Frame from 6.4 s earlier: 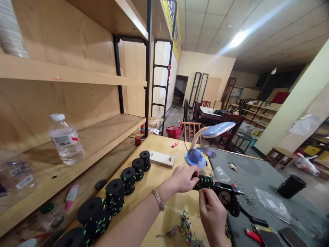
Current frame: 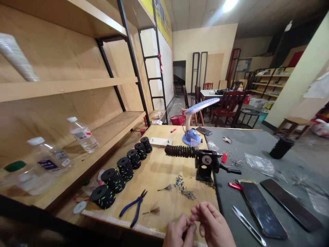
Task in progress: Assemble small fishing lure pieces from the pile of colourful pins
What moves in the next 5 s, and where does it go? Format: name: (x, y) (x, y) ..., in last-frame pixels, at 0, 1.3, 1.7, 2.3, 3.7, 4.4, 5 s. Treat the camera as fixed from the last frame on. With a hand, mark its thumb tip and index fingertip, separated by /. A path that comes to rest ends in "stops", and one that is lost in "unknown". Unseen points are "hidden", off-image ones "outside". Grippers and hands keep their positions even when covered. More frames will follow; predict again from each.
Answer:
orange-tied bundle of wire loops: (153, 211) (153, 211) (153, 211) (153, 211) (155, 210) (174, 235) (175, 234)
left hand: (197, 225)/(196, 234) (170, 194)/(168, 197) (176, 224)/(176, 219) (193, 216)/(191, 224) (156, 215)/(158, 207) (182, 238)/(178, 244) (182, 238)/(177, 240)

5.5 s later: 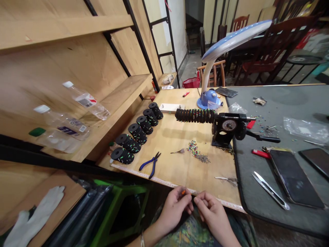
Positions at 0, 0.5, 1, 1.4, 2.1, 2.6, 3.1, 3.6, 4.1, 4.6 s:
orange-tied bundle of wire loops: (185, 192) (184, 193) (185, 195) (185, 193) (185, 195) (187, 195) (188, 197) (185, 199) (185, 202) (183, 199)
left hand: (193, 194)/(190, 197) (193, 193)/(190, 198) (194, 196)/(190, 199) (194, 194)/(190, 198) (194, 195)/(190, 199) (195, 197)/(190, 202) (196, 199)/(191, 203) (198, 205)/(192, 201) (194, 203)/(194, 206) (184, 186)/(189, 189)
right hand: (195, 196)/(196, 204) (193, 196)/(195, 207) (195, 194)/(197, 204) (195, 195)/(197, 206) (194, 196)/(197, 206) (195, 194)/(194, 200) (196, 191)/(196, 199) (200, 190)/(201, 197) (196, 193)/(197, 201) (197, 210)/(199, 214)

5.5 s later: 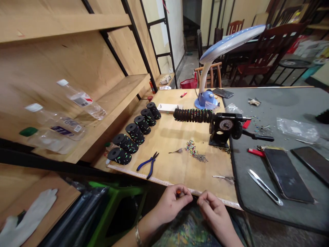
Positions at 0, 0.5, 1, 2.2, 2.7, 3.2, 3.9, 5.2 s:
orange-tied bundle of wire loops: (179, 194) (184, 197) hidden hidden hidden (167, 162) stops
white-stemmed bundle of wire loops: (225, 178) (225, 178) (225, 178) (225, 178) (225, 178) (213, 186) (195, 200) (195, 196)
left hand: (193, 196)/(190, 200) (190, 199)/(192, 205) (184, 188)/(184, 193) (183, 152)/(185, 153) (177, 151)/(180, 150) (230, 182)/(235, 180) (205, 192)/(196, 191) (202, 196)/(198, 196)
right hand: (197, 197)/(200, 206) (193, 197)/(188, 187) (194, 196)/(195, 204) (212, 187)/(210, 193) (212, 187)/(209, 194) unknown

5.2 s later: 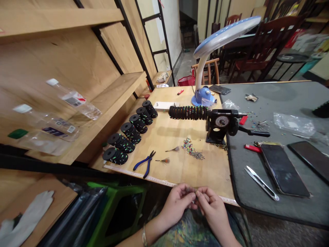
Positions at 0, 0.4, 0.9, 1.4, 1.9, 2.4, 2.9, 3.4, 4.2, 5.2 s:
white-stemmed bundle of wire loops: (192, 193) (194, 195) (192, 196) (192, 195) (192, 195) (192, 194) (186, 198) (184, 198) (179, 199) (188, 189)
left hand: (198, 193)/(194, 194) (195, 189)/(191, 193) (193, 192)/(190, 194) (191, 194)/(190, 198) (192, 197)/(192, 200) (194, 203)/(193, 200) (193, 202)/(193, 203) (193, 196)/(195, 198) (183, 182)/(186, 184) (195, 186)/(195, 192)
right hand: (196, 190)/(196, 196) (197, 193)/(199, 202) (195, 193)/(196, 204) (195, 193)/(196, 202) (196, 192)/(196, 198) (199, 191)/(199, 196) (199, 191)/(199, 196) (195, 194)/(194, 196) (199, 193)/(200, 203) (196, 187)/(191, 185)

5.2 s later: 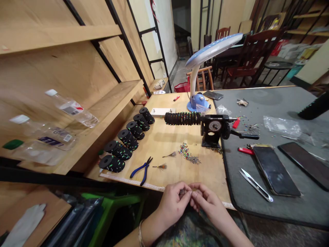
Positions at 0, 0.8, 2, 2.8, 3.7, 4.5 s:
white-stemmed bundle of wire loops: (184, 193) hidden (176, 169) stops
left hand: (191, 191)/(192, 197) (186, 169)/(188, 166) (191, 189)/(187, 191) (190, 189)/(185, 191) (184, 194)/(187, 194) (185, 184)/(185, 191)
right hand: (192, 191)/(188, 189) (210, 183)/(209, 189) (194, 193)/(193, 203) (191, 194)/(191, 203) (190, 191)/(189, 197) (188, 194)/(189, 202)

